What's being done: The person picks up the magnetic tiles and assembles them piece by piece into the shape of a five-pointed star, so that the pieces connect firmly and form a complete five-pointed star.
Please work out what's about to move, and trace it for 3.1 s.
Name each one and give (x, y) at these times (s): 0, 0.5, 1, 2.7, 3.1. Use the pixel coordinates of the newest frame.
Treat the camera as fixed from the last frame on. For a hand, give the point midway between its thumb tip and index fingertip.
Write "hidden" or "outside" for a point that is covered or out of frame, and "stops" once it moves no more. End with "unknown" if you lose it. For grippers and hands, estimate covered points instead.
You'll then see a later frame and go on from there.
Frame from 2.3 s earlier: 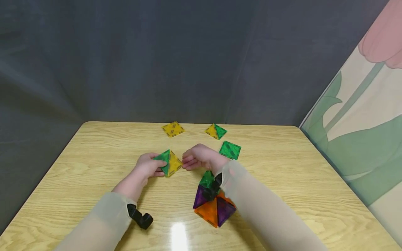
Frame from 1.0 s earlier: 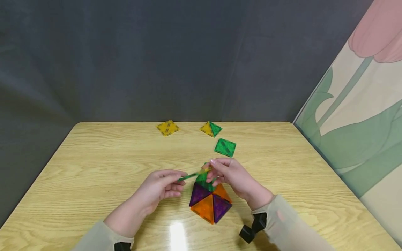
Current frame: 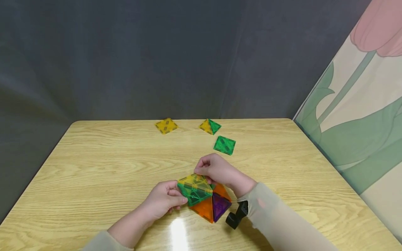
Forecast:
purple and orange tile pentagon: (212, 202) (212, 202) (212, 202) (183, 184) (182, 181)
green magnetic tile pair: (212, 185) (212, 185) (212, 185) (189, 163) (189, 160)
green and yellow magnetic tile pair: (195, 189) (195, 189) (194, 190) (168, 169) (167, 166)
left hand: (192, 198) (192, 198) (194, 190) (163, 161) (170, 141)
right hand: (200, 173) (198, 174) (199, 176) (210, 161) (239, 135)

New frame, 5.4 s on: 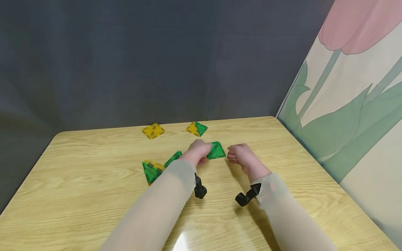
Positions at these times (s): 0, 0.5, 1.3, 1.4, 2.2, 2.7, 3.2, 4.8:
purple and orange tile pentagon: (154, 185) (154, 185) (154, 185) (154, 185) (154, 185) (154, 185) (154, 185) (162, 185)
green magnetic tile pair: (215, 151) (216, 155) (218, 158) (218, 159) (199, 174) (193, 181) (192, 182) (184, 182)
left hand: (210, 147) (212, 144) (208, 157) (209, 157) (190, 170) (192, 194) (196, 197) (138, 171)
right hand: (234, 148) (236, 148) (233, 153) (233, 153) (217, 167) (208, 174) (198, 175) (198, 173)

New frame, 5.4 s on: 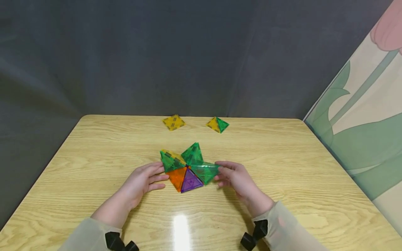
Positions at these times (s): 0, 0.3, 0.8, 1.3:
left hand: (165, 164) (164, 164) (166, 169) (131, 115)
right hand: (221, 166) (221, 166) (223, 164) (242, 123)

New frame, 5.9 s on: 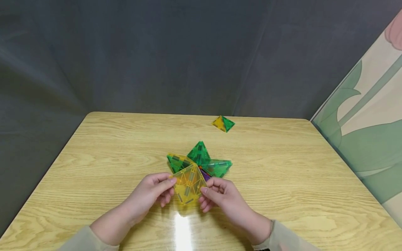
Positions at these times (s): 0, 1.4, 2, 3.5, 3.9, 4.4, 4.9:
purple and orange tile pentagon: (202, 174) (202, 174) (202, 174) (202, 174) (202, 174) (202, 174) (209, 178)
yellow magnetic tile pair: (188, 185) (187, 207) (187, 197) (194, 185) (193, 185) (193, 186) (186, 182)
left hand: (181, 184) (192, 202) (193, 189) (184, 183) (185, 186) (174, 168) (174, 152)
right hand: (205, 194) (200, 202) (202, 195) (209, 197) (221, 192) (242, 152) (238, 166)

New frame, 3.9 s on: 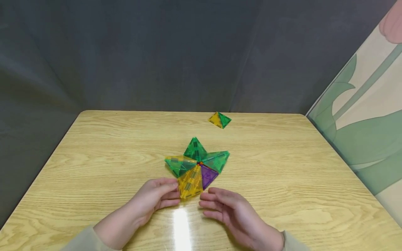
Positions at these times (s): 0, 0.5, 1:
yellow magnetic tile pair: (190, 183) (190, 183) (182, 179)
left hand: (181, 183) (171, 166) (170, 149)
right hand: (218, 189) (239, 148) (235, 162)

